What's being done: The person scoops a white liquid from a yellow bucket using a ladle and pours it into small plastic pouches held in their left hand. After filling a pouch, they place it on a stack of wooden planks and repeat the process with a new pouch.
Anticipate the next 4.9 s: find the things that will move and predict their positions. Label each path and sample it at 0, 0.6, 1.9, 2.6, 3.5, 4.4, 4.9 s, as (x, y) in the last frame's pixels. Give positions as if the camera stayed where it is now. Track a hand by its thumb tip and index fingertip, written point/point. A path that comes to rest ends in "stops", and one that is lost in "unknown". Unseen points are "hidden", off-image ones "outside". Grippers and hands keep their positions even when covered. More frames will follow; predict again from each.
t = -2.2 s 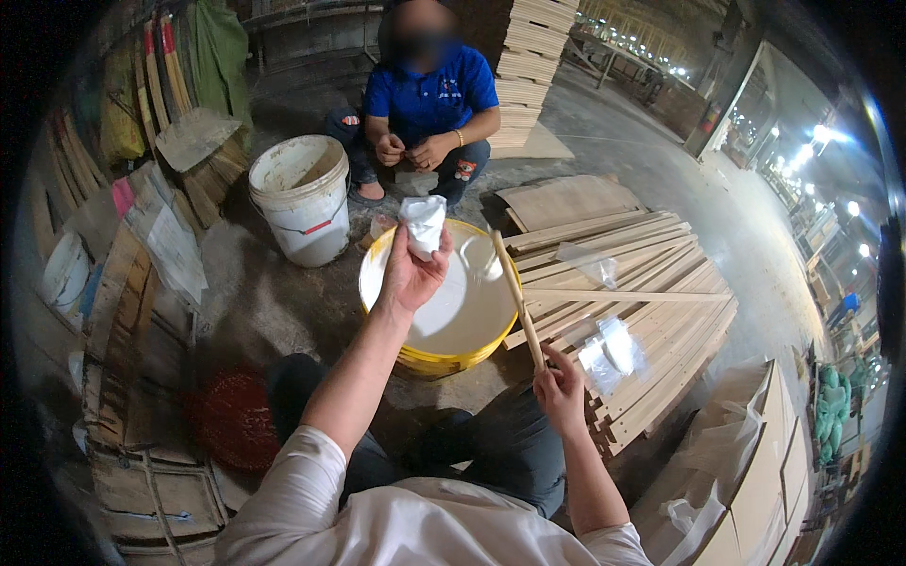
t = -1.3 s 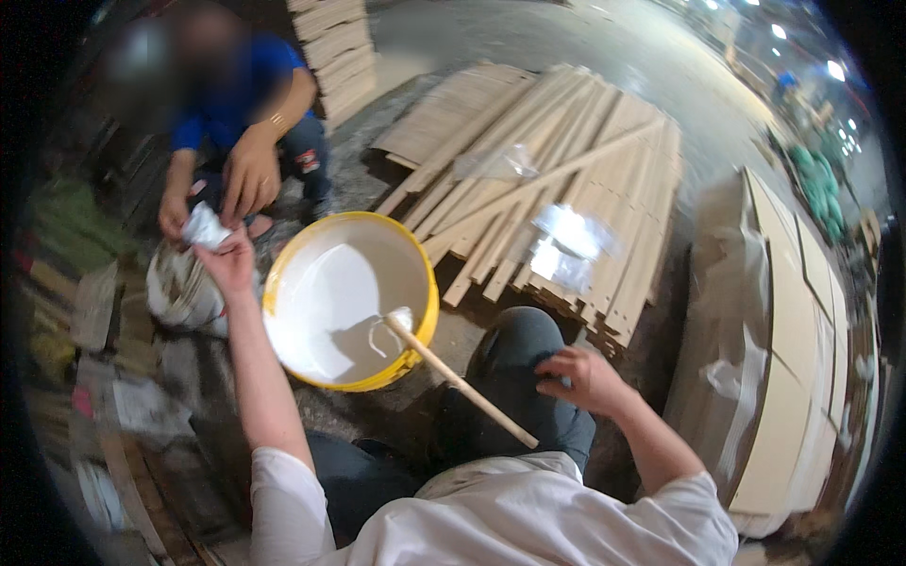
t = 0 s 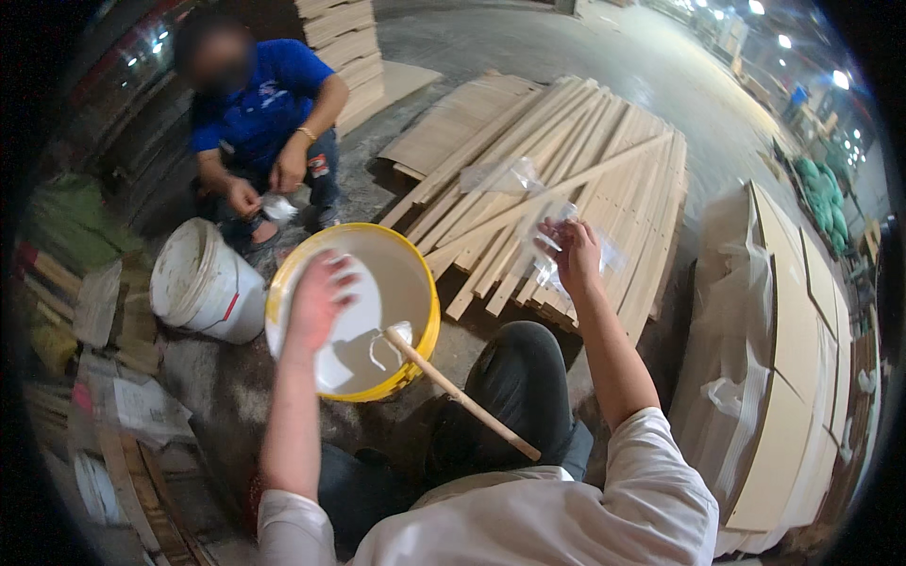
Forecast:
small clear plastic pouch: (555, 231) (361, 294) (279, 393) (232, 364) (252, 430) (287, 445) (282, 530)
left hand: (317, 262)/(332, 252) (336, 325)/(341, 335) (278, 404)/(278, 413) (248, 403)/(243, 402) (240, 430)/(247, 434) (275, 443)/(267, 433) (237, 485)/(267, 485)
right hand: (567, 222)/(560, 225) (406, 247)/(408, 231) (296, 414)/(315, 403) (265, 402)/(271, 404) (254, 408)/(273, 427) (312, 453)/(301, 441) (314, 536)/(304, 534)

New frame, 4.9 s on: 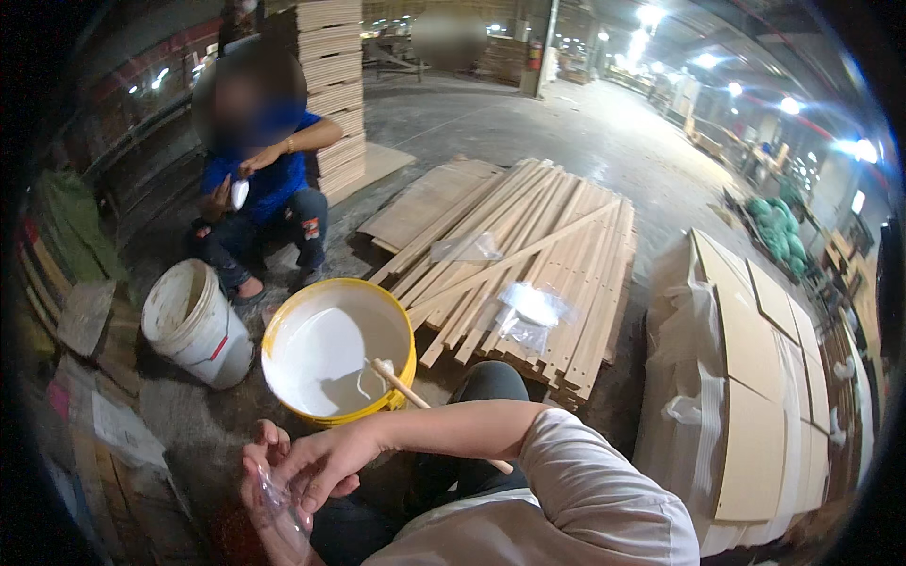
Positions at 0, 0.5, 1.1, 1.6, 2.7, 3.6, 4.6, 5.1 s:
wooden-handled ladle: (418, 400) (418, 400) (418, 400) (418, 400) (368, 351) (349, 385) (349, 373) (322, 373)
small clear plastic pouch: (279, 509) (265, 467) (285, 463) (275, 440) (209, 400) stops
left hand: (242, 461)/(267, 470) (224, 449)/(244, 428) (249, 452)/(266, 441) (240, 440)/(265, 424) (191, 422)/(202, 396) stops
right hand: (312, 510)/(299, 516) (304, 494)/(262, 471) (322, 491)/(296, 476) (416, 403)/(403, 377) (420, 369)/(396, 352) (408, 398)/(396, 394) (409, 401)/(397, 394) (382, 397)/(370, 389)

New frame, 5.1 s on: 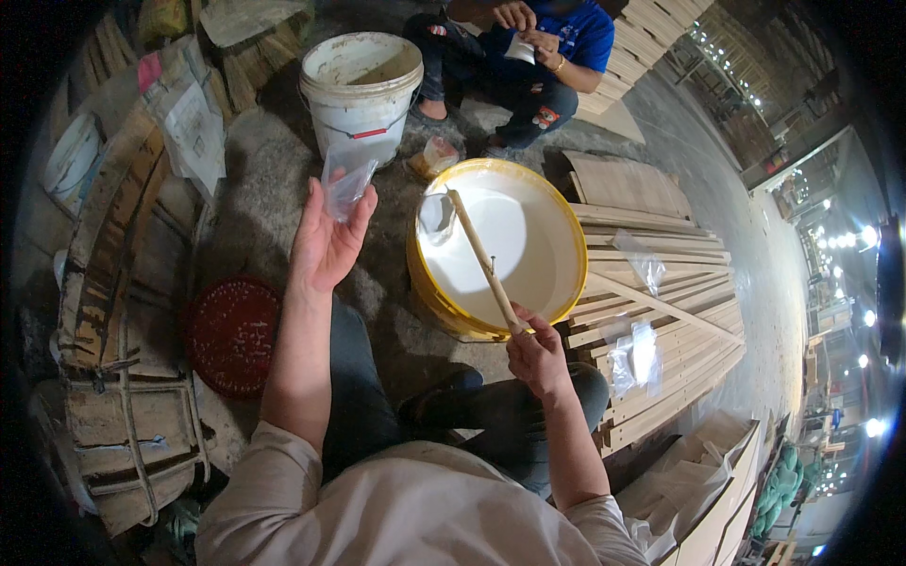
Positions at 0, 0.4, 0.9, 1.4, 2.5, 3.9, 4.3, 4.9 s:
wooden-handled ladle: (480, 255) (486, 269) (465, 288) (467, 276) (456, 222) (631, 233) (634, 236) (638, 239)
small clear plastic pouch: (347, 181) (345, 180) (343, 180) (344, 176) (346, 176) (536, 200) (538, 203) (539, 210)
left hand: (308, 184)/(342, 172) (307, 182)/(342, 168) (307, 181)/(342, 169) (308, 180)/(343, 167) (314, 181)/(353, 168) (516, 190)/(530, 189) (517, 188)/(535, 191) (516, 190)/(536, 196)
right hand: (517, 327)/(510, 309) (510, 351)/(506, 329) (473, 374)/(476, 350) (478, 366)/(479, 341) (473, 304)/(467, 282) (610, 354)/(629, 321) (617, 355)/(635, 324) (623, 355)/(638, 328)

